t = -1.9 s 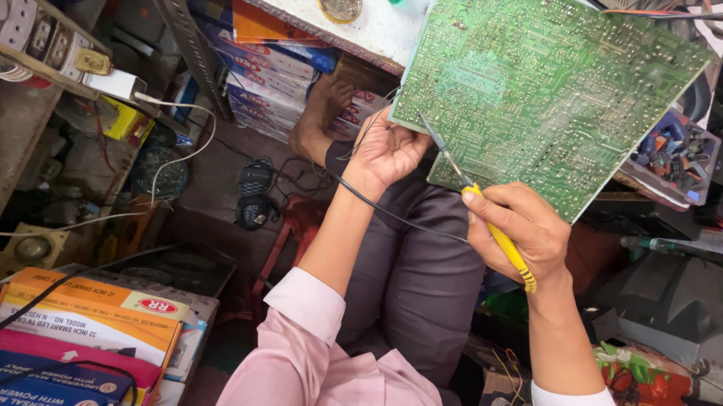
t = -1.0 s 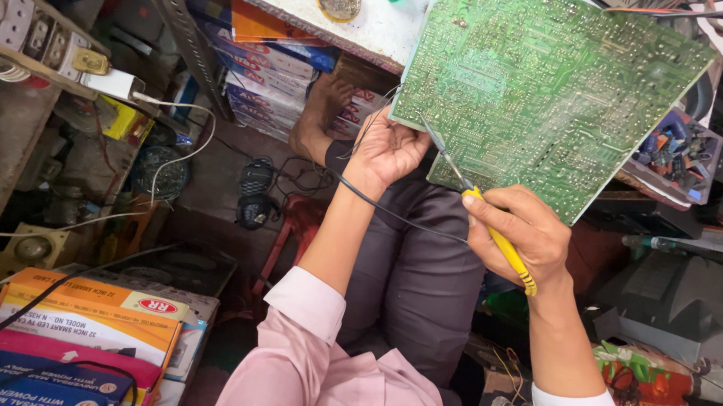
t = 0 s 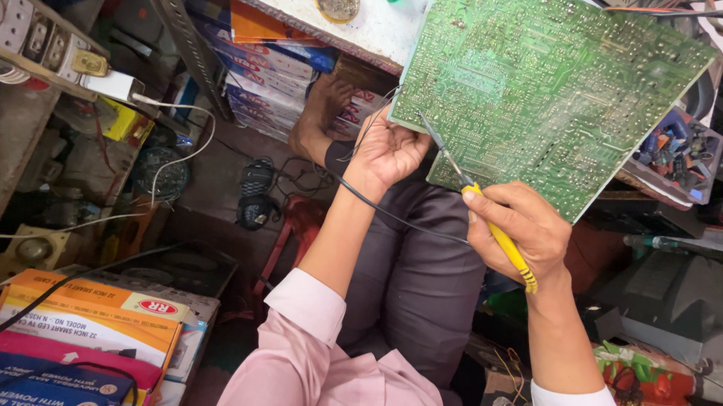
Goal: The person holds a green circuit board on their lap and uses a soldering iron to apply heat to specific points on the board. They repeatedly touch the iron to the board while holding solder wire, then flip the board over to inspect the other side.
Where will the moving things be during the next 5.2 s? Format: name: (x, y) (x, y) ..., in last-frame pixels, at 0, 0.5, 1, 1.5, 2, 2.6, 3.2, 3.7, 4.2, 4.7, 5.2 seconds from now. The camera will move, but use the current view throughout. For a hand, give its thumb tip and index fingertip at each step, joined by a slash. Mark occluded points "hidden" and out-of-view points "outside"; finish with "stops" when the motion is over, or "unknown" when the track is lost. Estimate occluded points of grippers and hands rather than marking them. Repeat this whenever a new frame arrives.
yellow soldering iron: (473, 195) (497, 203) (603, 242) (576, 217) (547, 245) (483, 213) (473, 208) stops
green circuit board: (540, 91) (542, 91) (499, 74) (459, 76) (535, 99) (541, 92) stops
left hand: (402, 102)/(414, 98) (402, 99)/(417, 99) (385, 111)/(395, 94) (368, 113)/(379, 97) (381, 124)/(388, 117) (394, 105)/(414, 101) (393, 105)/(411, 100) (396, 102)/(413, 99) (397, 104)/(414, 100) (398, 104)/(416, 99) (401, 113)/(413, 106)
right hand: (477, 203)/(470, 192) (503, 214)/(503, 202) (615, 260)/(616, 243) (589, 230)/(586, 216) (566, 258)/(569, 248) (485, 225)/(491, 212) (475, 220)/(480, 207) stops

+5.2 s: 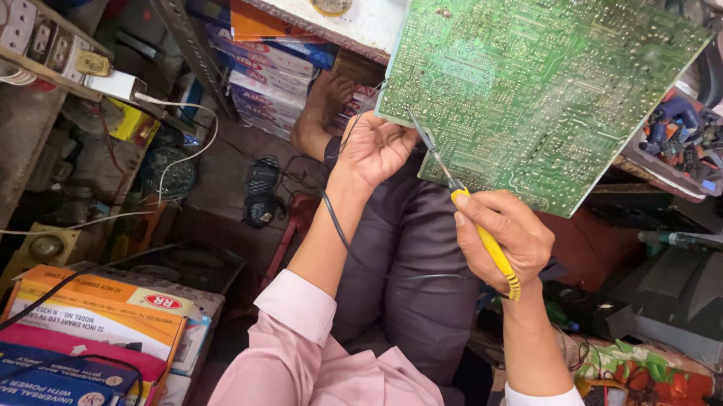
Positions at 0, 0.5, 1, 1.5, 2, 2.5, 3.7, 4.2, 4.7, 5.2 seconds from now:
yellow soldering iron: (462, 198) (607, 230) (581, 211) (487, 214) (462, 196) (465, 194) (464, 192) (536, 218) (572, 208) (540, 231)
green circuit board: (534, 85) (495, 81) (472, 69) (532, 82) (531, 84) (531, 84) (531, 82) (525, 83) (474, 68) (525, 85)
left hand: (395, 109)/(407, 102) (375, 126)/(379, 106) (372, 113)/(377, 94) (384, 104)/(404, 95) (384, 103)/(406, 95) (386, 100)/(407, 94) (390, 99)/(408, 92) (382, 112)/(396, 99) (369, 108)/(376, 93) (386, 113)/(391, 106)
right hand: (464, 209)/(464, 195) (625, 248)/(615, 231) (596, 222)/(587, 214) (491, 232)/(499, 216) (464, 210)/(472, 191) (466, 207)/(471, 190) (467, 206)/(472, 189) (557, 227)/(547, 214) (586, 219)/(577, 208) (561, 242)/(556, 228)

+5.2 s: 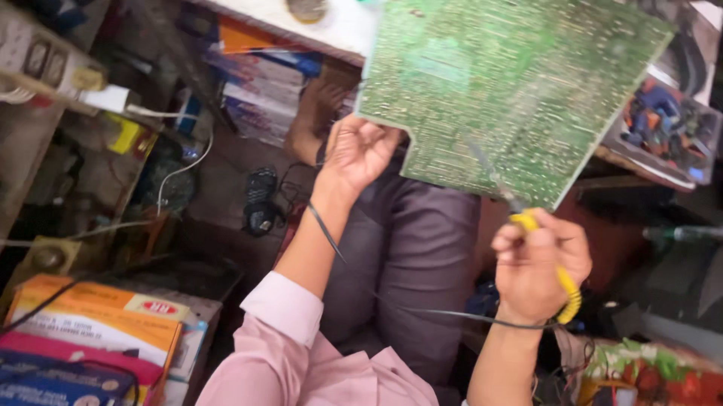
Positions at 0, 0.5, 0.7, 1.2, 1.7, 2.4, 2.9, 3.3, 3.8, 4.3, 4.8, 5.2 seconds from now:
yellow soldering iron: (524, 221) (445, 189) (440, 185) (440, 187) (447, 190) (436, 191) (435, 190) (435, 191) (462, 196) (496, 208) (477, 208) (447, 202)
left hand: (372, 115)/(377, 107) (377, 106)/(395, 99) (377, 104)/(395, 97) (376, 105)/(397, 93) (377, 104)/(399, 95) (374, 100)/(393, 93) (378, 101)/(396, 96) (379, 99)/(397, 92) (377, 109)/(397, 103) (371, 108)/(390, 101) (372, 104)/(390, 99) (369, 103)/(385, 102)
right hand: (545, 231)/(540, 218) (446, 200)/(451, 184) (442, 198)/(448, 181) (440, 198)/(445, 184) (449, 203)/(456, 188) (438, 202)/(444, 186) (436, 201)/(442, 185) (437, 201)/(443, 184) (468, 210)/(476, 192) (513, 231)/(518, 209) (486, 223)/(498, 210) (450, 218)/(460, 202)

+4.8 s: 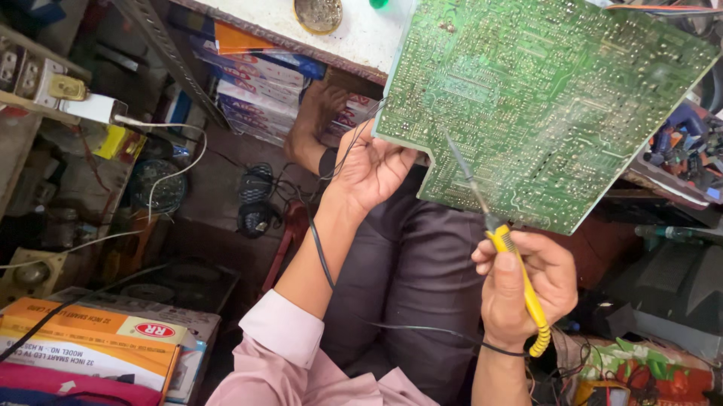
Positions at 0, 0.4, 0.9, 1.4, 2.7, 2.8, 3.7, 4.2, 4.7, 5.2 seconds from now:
yellow soldering iron: (499, 237) (469, 232) (465, 228) (465, 228) (462, 223) (462, 223) (465, 225) (461, 228) stops
left hand: (384, 116)/(404, 111) (382, 117)/(398, 115) (382, 116)/(401, 112) (383, 118)/(402, 113) (389, 132)/(401, 122) (388, 132)/(401, 121) (384, 115)/(401, 109) (381, 119)/(400, 116) (383, 116)/(392, 122) (387, 117)/(403, 115)
right hand: (510, 255)/(522, 240) (472, 249)/(483, 233) (468, 243)/(478, 229) (467, 244)/(480, 228) (467, 241)/(477, 224) (466, 241)/(478, 224) (468, 241)/(480, 225) (469, 244)/(478, 229) stops

